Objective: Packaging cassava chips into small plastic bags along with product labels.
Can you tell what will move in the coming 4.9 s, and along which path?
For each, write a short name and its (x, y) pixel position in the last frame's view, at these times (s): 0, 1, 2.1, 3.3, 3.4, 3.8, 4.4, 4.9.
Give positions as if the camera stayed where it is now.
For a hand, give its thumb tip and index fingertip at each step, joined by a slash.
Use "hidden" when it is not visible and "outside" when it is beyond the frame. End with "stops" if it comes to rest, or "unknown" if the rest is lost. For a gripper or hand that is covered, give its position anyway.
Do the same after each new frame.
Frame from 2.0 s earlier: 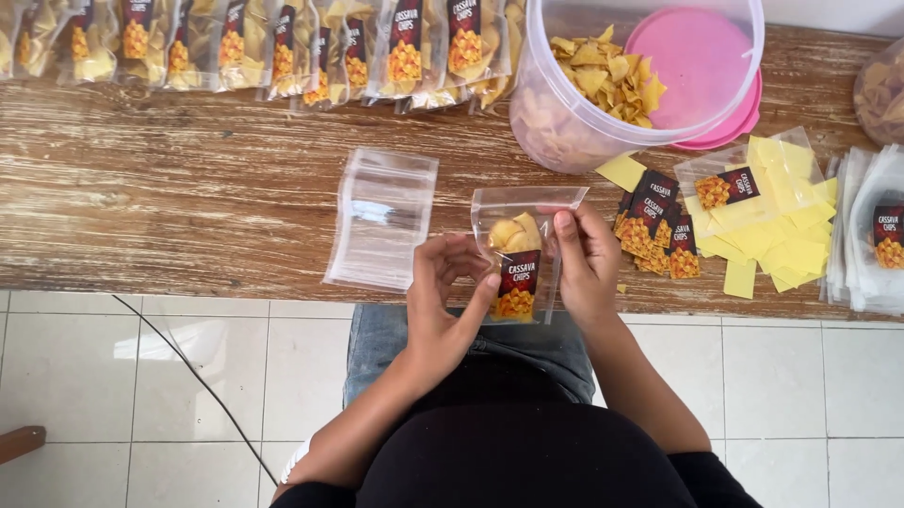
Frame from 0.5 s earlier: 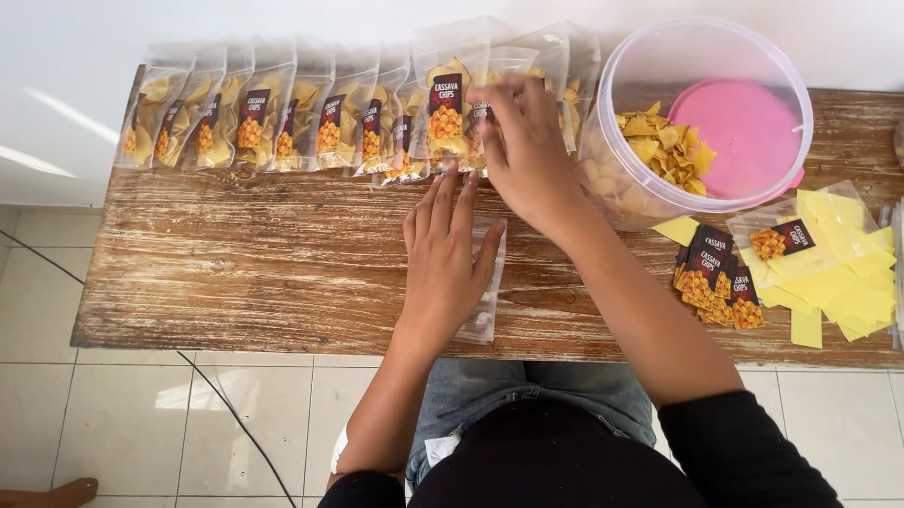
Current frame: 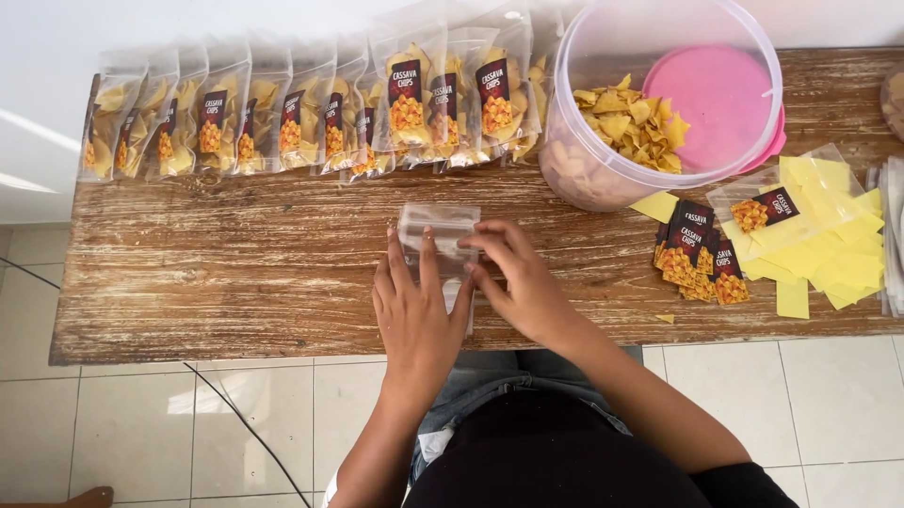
single empty clear zip bag: hidden (452, 272) (473, 270) (552, 284) (555, 284) (566, 281) stops
left hand: (470, 282)/(425, 234) (420, 273)/(403, 238) (389, 268)/(381, 233) (560, 288)/(579, 269) (576, 290)/(594, 273) (586, 296)/(597, 273) (582, 290)/(590, 273) (573, 299)/(585, 291)
right hand: (468, 267)/(459, 242) (481, 262)/(498, 238) (515, 263)/(522, 246) (608, 272)/(605, 265) (611, 272)/(607, 265) (612, 268)/(608, 264) (593, 263)/(589, 261) (607, 270)/(607, 267)

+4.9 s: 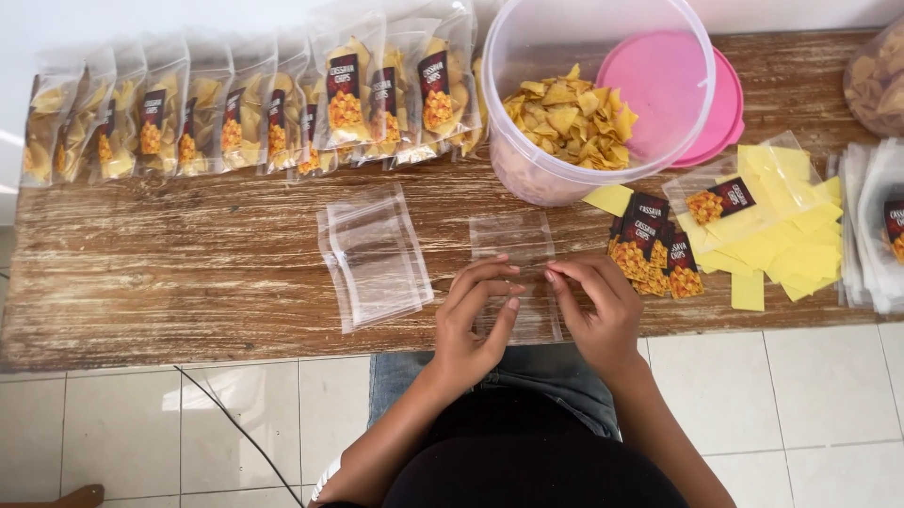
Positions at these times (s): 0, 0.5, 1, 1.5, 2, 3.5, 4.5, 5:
single empty clear zip bag: (516, 278) (535, 267) (540, 265) (507, 268) stops
cassava chips sticker label: (636, 246) (636, 246) (639, 251) (638, 253) (518, 292) stops
left hand: (513, 297)/(524, 290) (530, 302)/(539, 301) (532, 304)/(541, 303) (528, 301)/(537, 287) (530, 281)/(528, 276) (532, 287)/(530, 283) stops
right hand: (549, 267)/(548, 265) (647, 233)/(669, 213) (633, 249)/(665, 222) (659, 240)/(666, 229) (557, 281)/(548, 269) (543, 290)/(539, 280) stops

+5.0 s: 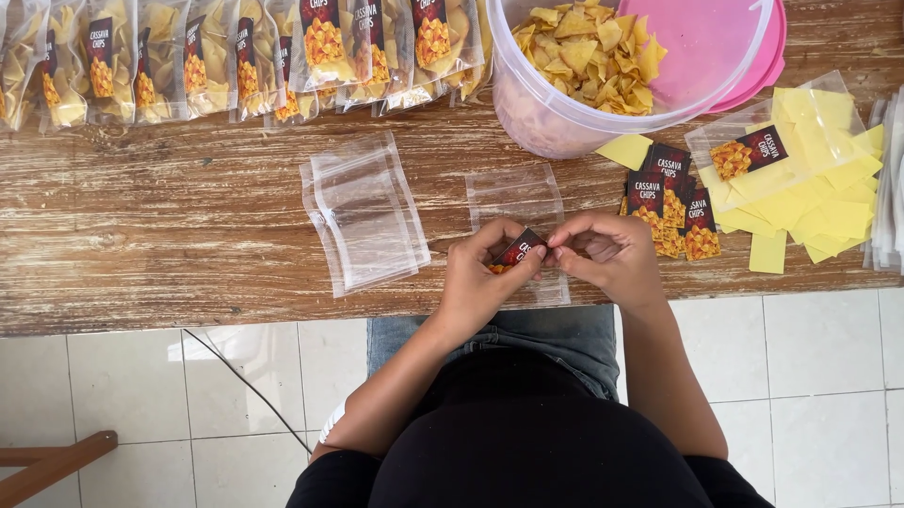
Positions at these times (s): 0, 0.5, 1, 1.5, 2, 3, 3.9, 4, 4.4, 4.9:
cassava chips sticker label: (517, 254) (517, 255) (517, 255) (517, 255) (519, 253) (548, 250) (558, 233) (579, 244) (619, 260) (616, 250)
yellow sticker backing paper: hidden hidden hidden hidden hidden (565, 249) (821, 216) (822, 220) (802, 215) (838, 224)
left hand: (540, 250)/(537, 246) (543, 253)/(538, 247) (542, 255)/(537, 249) (542, 256)/(537, 250) (546, 248)/(520, 225) (526, 244)/(526, 244) (506, 227)/(511, 226) (528, 233)/(532, 232) (568, 241)/(572, 240) (569, 242)/(565, 244)
right hand: (550, 255)/(552, 243) (550, 256)/(552, 244) (553, 256)/(556, 244) (552, 256)/(555, 246) (559, 255)/(567, 236) (577, 267)/(610, 251) (820, 245)/(811, 234) (847, 257)/(836, 246) (820, 252)/(816, 232) (784, 238)/(795, 244)

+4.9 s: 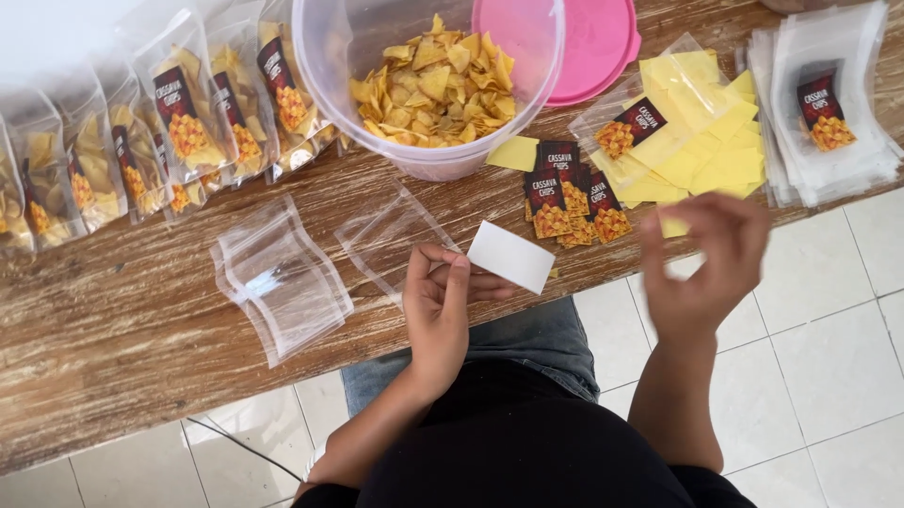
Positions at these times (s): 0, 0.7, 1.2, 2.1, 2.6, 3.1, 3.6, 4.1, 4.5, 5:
single empty clear zip bag: (400, 248) (400, 248) (428, 258) stops
cassava chips sticker label: (510, 257) (459, 253) (500, 240) (455, 274) stops
left hand: (464, 261)/(462, 264) (412, 300)/(427, 280) (450, 313)/(426, 268) (465, 329)/(406, 261) (463, 331)/(407, 272) (464, 330)/(408, 278) (463, 328)/(409, 279) (464, 328)/(413, 269) stops
right hand: (654, 210)/(666, 213) (494, 252)/(487, 257) (518, 245)/(519, 235) (469, 275)/(470, 263) (465, 274)/(468, 262) (465, 274)/(467, 260) stops

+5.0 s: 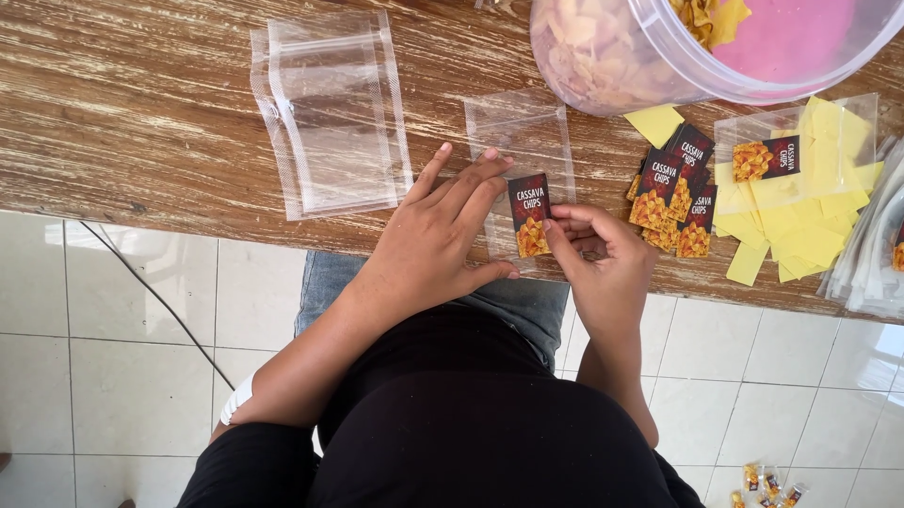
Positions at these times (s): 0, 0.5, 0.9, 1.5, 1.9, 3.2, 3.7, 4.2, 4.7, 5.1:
single empty clear zip bag: (523, 179) (522, 180) (522, 179) (521, 179) (521, 179) (519, 182) (519, 184) (524, 204) (611, 204) (543, 200)
cassava chips sticker label: (531, 214) (530, 215) (530, 215) (530, 215) (531, 215) (529, 214) (527, 213) (535, 230) (629, 234) (576, 190)
left hand: (524, 280)/(507, 190) (519, 276)/(526, 211) (520, 273)/(516, 211) (514, 275)/(514, 196) (515, 282)/(497, 156) (517, 283)/(494, 186) (508, 276)/(492, 204) (514, 269)/(496, 265) (519, 289)/(529, 260) (490, 198)/(516, 214)
right hand: (546, 220)/(553, 208) (545, 219)/(551, 209) (545, 218)/(553, 207) (543, 215)/(553, 205) (549, 212)/(553, 206) (535, 211)/(604, 217) (517, 251)/(590, 224) (514, 214)/(576, 118) (599, 261)/(691, 272) (529, 245)/(528, 220)

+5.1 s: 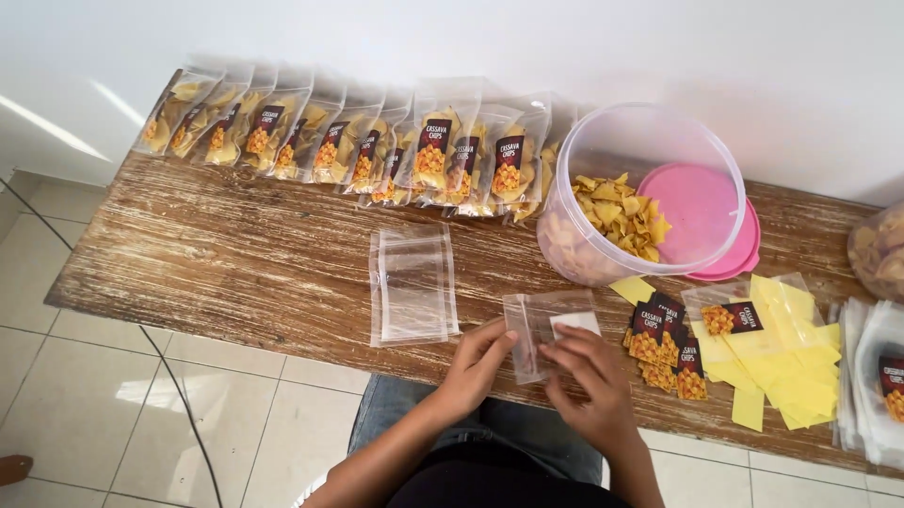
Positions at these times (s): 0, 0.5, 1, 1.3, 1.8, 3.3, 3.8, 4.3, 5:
single empty clear zip bag: (552, 334) (560, 322) (564, 326) (566, 325) (568, 326) (555, 322) (564, 314) stops
left hand: (515, 330)/(535, 344) (545, 361)/(533, 377) (546, 370)/(534, 381) (547, 372)/(538, 381) (551, 374)/(535, 382) (538, 348)/(518, 372) (536, 350)/(540, 352) (538, 356)/(540, 350) (528, 360)/(536, 330)
right hand: (547, 370)/(542, 348) (542, 379)/(537, 358) (545, 380)/(540, 362) (548, 380)/(543, 364) (545, 386)/(546, 366) (539, 370)/(539, 354) (543, 355)/(541, 338) (545, 357)/(545, 340) (540, 342)/(543, 324)

